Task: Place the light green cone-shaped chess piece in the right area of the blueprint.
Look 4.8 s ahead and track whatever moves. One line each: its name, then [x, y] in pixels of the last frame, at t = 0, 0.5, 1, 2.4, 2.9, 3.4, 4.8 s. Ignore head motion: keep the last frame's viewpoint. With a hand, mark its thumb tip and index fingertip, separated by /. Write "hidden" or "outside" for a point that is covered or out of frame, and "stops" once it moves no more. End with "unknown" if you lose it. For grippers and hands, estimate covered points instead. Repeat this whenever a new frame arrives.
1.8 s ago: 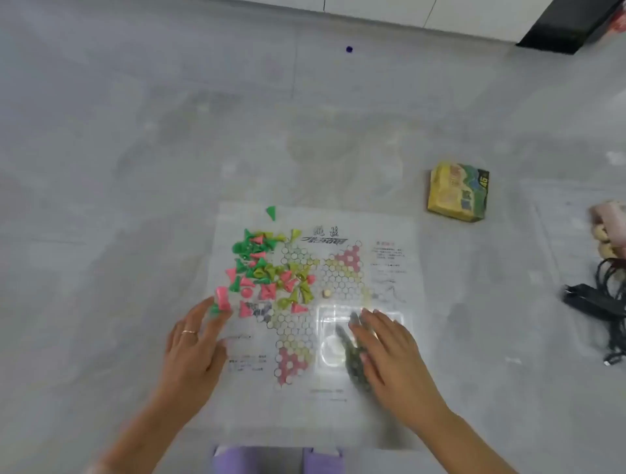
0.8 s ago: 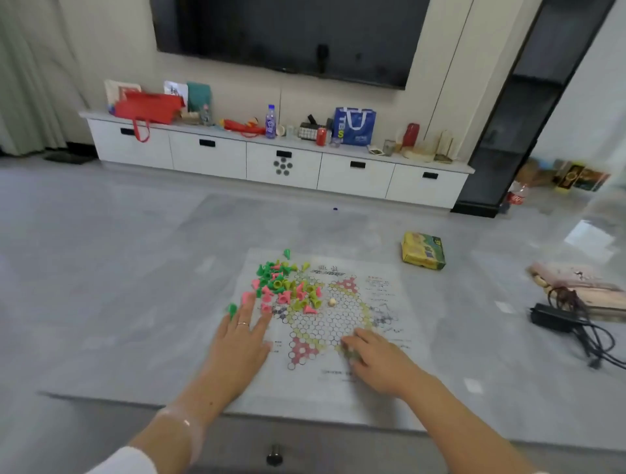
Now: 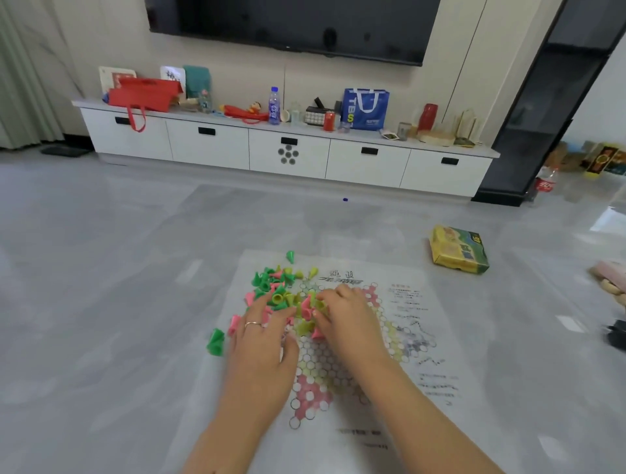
light green cone piece: hidden [312, 311] [310, 327] [466, 334] [434, 339] stops
light green cone piece: hidden hidden hidden [332, 337] [354, 342] [360, 344] [436, 341]
light green cone piece: hidden hidden hidden [310, 347] [331, 354] [337, 356] [357, 336]
left hand: [289, 330]/[296, 305] [297, 323]/[307, 303] [308, 311]/[336, 312] [342, 337]/[345, 332] [369, 347]/[372, 348] [376, 350]/[377, 350] [349, 333]/[371, 333]
right hand: [312, 302]/[312, 290] [305, 312]/[304, 317] [299, 332]/[291, 324] [466, 336]/[462, 334] [433, 329]/[432, 329] [438, 330]/[433, 312] [435, 340]/[429, 333]

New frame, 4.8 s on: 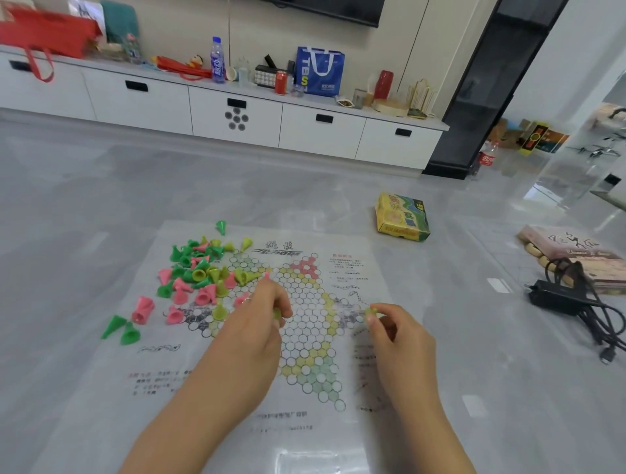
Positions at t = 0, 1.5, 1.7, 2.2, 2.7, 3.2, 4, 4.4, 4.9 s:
light green cone piece: [278, 314] [279, 328] [278, 327] [259, 323] [388, 266] [353, 299] [353, 304] [354, 304] [343, 302]
left hand: [271, 310]/[293, 309] [302, 313]/[292, 322] [306, 318]/[300, 329] [288, 316]/[283, 305] [284, 307]/[295, 294] [271, 294]/[283, 293] [272, 294]/[281, 293] [272, 294]/[281, 294] [180, 268]/[192, 242]
right hand: [370, 311]/[365, 303] [364, 310]/[365, 309] [370, 312]/[369, 309] [280, 341]/[267, 312] [386, 267]/[388, 264] [355, 288]/[350, 289] [360, 289]/[356, 295] [362, 290]/[358, 298] [310, 275]/[301, 263]

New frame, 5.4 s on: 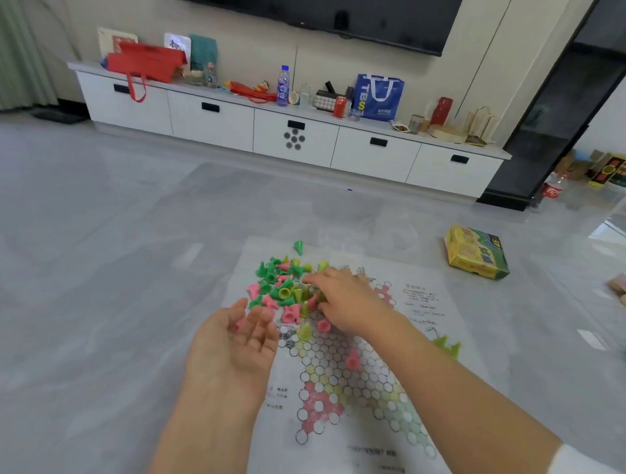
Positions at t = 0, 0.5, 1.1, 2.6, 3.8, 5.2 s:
left hand: [255, 307]/[257, 295] [266, 289]/[277, 275] [283, 282]/[313, 278] [268, 287]/[251, 298] [273, 304]/[281, 310] [448, 411]/[407, 395]
right hand: [320, 300]/[299, 272] [316, 285]/[300, 283] [287, 304]/[276, 298] [232, 289]/[249, 300] [313, 281]/[301, 284] [439, 389]/[431, 407]

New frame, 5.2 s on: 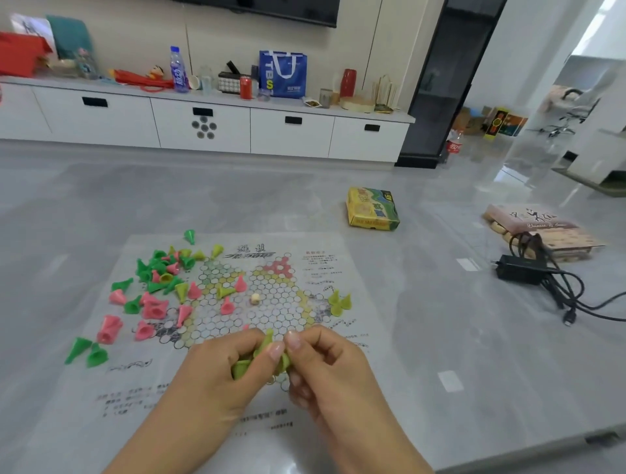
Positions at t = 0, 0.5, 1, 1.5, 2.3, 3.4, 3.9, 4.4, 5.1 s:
light green cone piece: [283, 363] [263, 330] [320, 269] [316, 294] hidden [317, 293] stops
light green cone piece: [265, 342] [241, 321] [241, 327] [232, 328] [247, 329] [326, 290] [322, 301] [321, 303] [315, 304]
light green cone piece: [242, 368] [223, 344] [220, 345] [213, 345] [226, 345] [248, 347] [248, 347] [250, 347] [241, 332]
left hand: [281, 357]/[271, 353] [265, 314]/[246, 344] [254, 325]/[241, 348] [248, 328]/[237, 348] [264, 330]/[253, 343] [279, 328]/[263, 348] [277, 326]/[262, 347] [278, 327]/[261, 348] [264, 310]/[249, 312]
right hand: [281, 339]/[281, 358] [262, 332]/[258, 329] [325, 261]/[321, 262] [322, 282]/[319, 282] [268, 299]/[258, 311] [329, 270]/[333, 280] [320, 283]/[325, 291] [320, 285]/[326, 294] [294, 269]/[285, 290]

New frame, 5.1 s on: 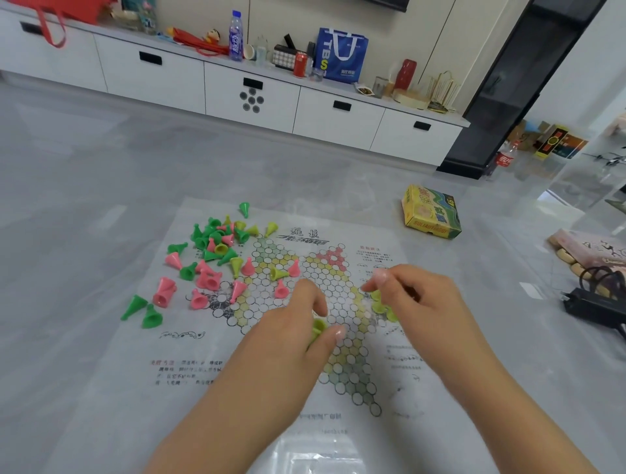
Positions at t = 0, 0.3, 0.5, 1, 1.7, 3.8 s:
light green cone piece: [318, 326] [319, 317] [321, 314] [393, 285] [392, 305] [385, 322]
light green cone piece: hidden [309, 325] [310, 323] [320, 327] hidden [291, 326]
left hand: [344, 307]/[327, 305] [331, 299]/[307, 311] [331, 295]/[309, 313] [353, 300]/[331, 319] [336, 297]/[331, 326] unknown
right hand: [375, 267]/[361, 287] [334, 302]/[322, 332] [331, 312]/[316, 326] [402, 271]/[400, 282] [388, 299]/[388, 310] [275, 354]/[270, 354]

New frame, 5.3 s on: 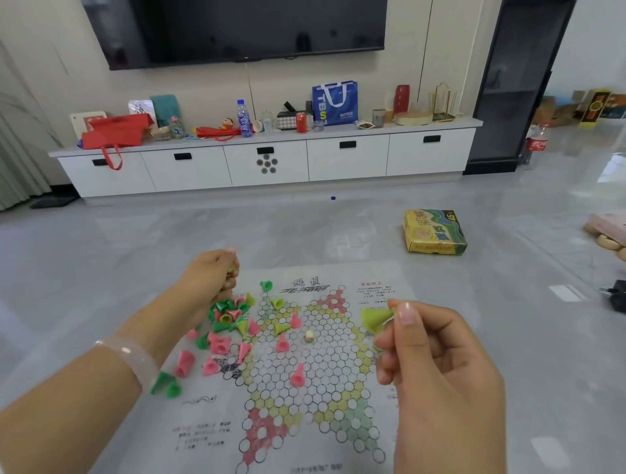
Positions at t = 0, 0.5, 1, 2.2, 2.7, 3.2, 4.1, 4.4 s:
light green cone piece: [376, 318] [379, 331] [389, 307] [364, 321] [364, 325] [362, 325] stops
bunch of light green cone pieces: [233, 269] [220, 402] [211, 403] [261, 397] [263, 393] [263, 393] [257, 390] [257, 390]
left hand: [231, 251]/[237, 266] [215, 370]/[239, 358] [225, 347]/[234, 374] [279, 381]/[286, 383] [280, 373]/[287, 378] [278, 373]/[285, 378] stops
right hand: [403, 305]/[385, 302] [401, 316]/[388, 330] [401, 290]/[389, 298] [374, 310]/[364, 315] [366, 309]/[365, 311] [366, 310]/[363, 311] [360, 310]/[353, 315] [361, 310]/[353, 318]

